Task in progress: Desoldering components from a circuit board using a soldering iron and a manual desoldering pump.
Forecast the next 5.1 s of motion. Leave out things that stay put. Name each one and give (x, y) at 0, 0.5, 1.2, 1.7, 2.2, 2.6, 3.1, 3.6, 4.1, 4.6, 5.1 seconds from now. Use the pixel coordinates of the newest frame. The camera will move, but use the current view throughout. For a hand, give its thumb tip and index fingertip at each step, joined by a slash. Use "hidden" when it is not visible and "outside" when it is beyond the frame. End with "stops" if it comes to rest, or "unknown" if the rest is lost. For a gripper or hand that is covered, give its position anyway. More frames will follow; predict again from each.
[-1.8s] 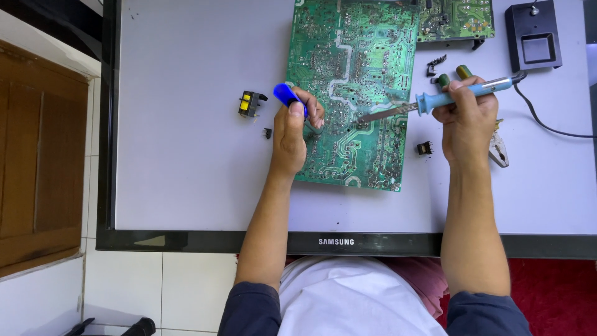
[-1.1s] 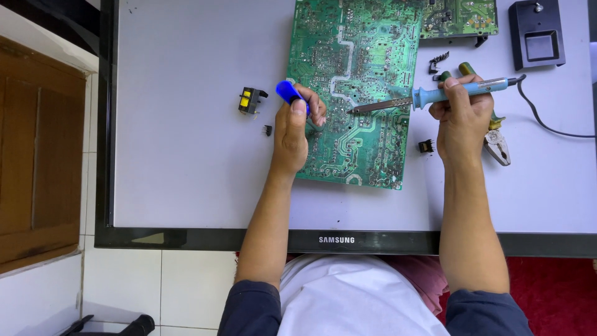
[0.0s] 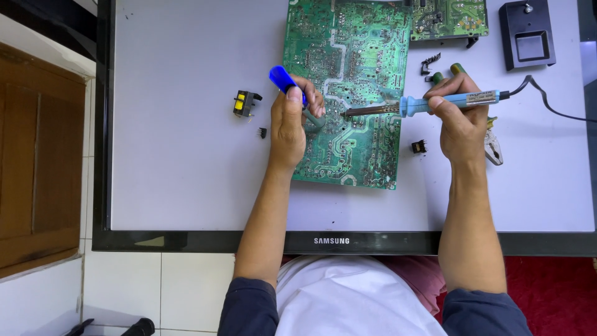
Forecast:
light blue soldering iron: (424, 105) (421, 108) (451, 98) (428, 96) (429, 98) (431, 103) (427, 98) (424, 99) (423, 102) (413, 91) (380, 85)
blue and grey desoldering pump: (296, 97) (315, 81) (334, 81) (308, 99) (304, 106) (299, 100) (293, 104) (293, 105) (294, 104) (294, 102) (288, 88)
left hand: (297, 90)/(312, 100) (316, 73)/(331, 84) (356, 93)/(353, 87) (324, 95)/(325, 100) (292, 93)/(318, 119) (294, 92)/(315, 101) (290, 98)/(309, 106) (291, 99)/(309, 107) (294, 100)/(309, 106) (295, 96)/(310, 102) (284, 81)/(300, 88)
right hand: (433, 100)/(436, 98) (432, 104)/(436, 102) (466, 83)/(471, 93) (443, 82)/(447, 88) (443, 84)/(444, 90) (444, 88)/(445, 92) (440, 85)/(443, 91) (439, 85)/(441, 91) (435, 83)/(446, 98) (416, 68)/(432, 91) (372, 71)/(397, 87)

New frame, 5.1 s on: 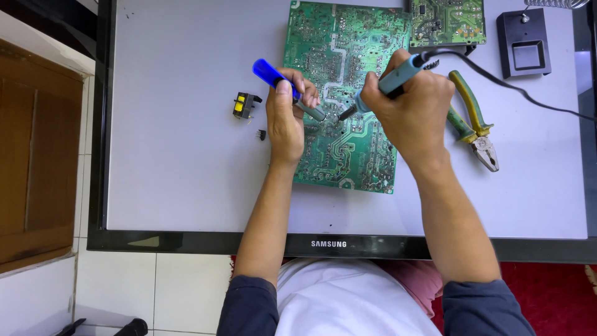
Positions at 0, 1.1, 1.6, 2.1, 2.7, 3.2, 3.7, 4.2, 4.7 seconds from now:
light blue soldering iron: (381, 90) (436, 109) (463, 102) (453, 99) (451, 100) (445, 99) stops
blue and grey desoldering pump: (290, 91) (313, 87) (328, 82) (293, 114) (301, 98) (289, 102) stops
left hand: (286, 84)/(302, 91) (312, 80)/(325, 87) (345, 81)/(348, 80) (259, 106)/(300, 128) (303, 90)/(316, 103) (284, 94)/(301, 104) stops
right hand: (373, 76)/(398, 93) (444, 90)/(453, 109) (480, 81)/(486, 100) (473, 78)/(477, 101) (473, 77)/(474, 99) (467, 85)/(464, 95) (462, 89)/(463, 97) (457, 85)/(464, 95) (457, 88)/(462, 97)

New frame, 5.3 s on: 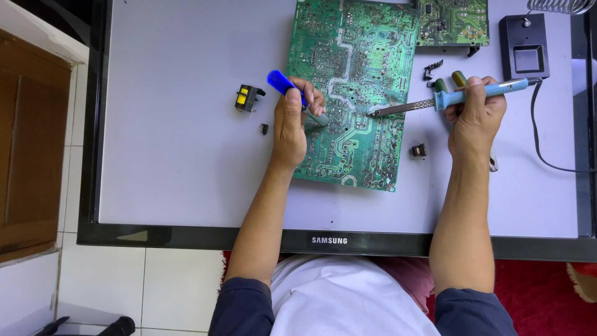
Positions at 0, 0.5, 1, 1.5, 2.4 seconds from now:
light blue soldering iron: (451, 98) (451, 99) (452, 98) (451, 83) (424, 108)
right hand: (475, 76)/(474, 95) (474, 76)/(470, 91) (476, 75)/(471, 90) (471, 53)/(473, 78) (427, 85)/(433, 105)

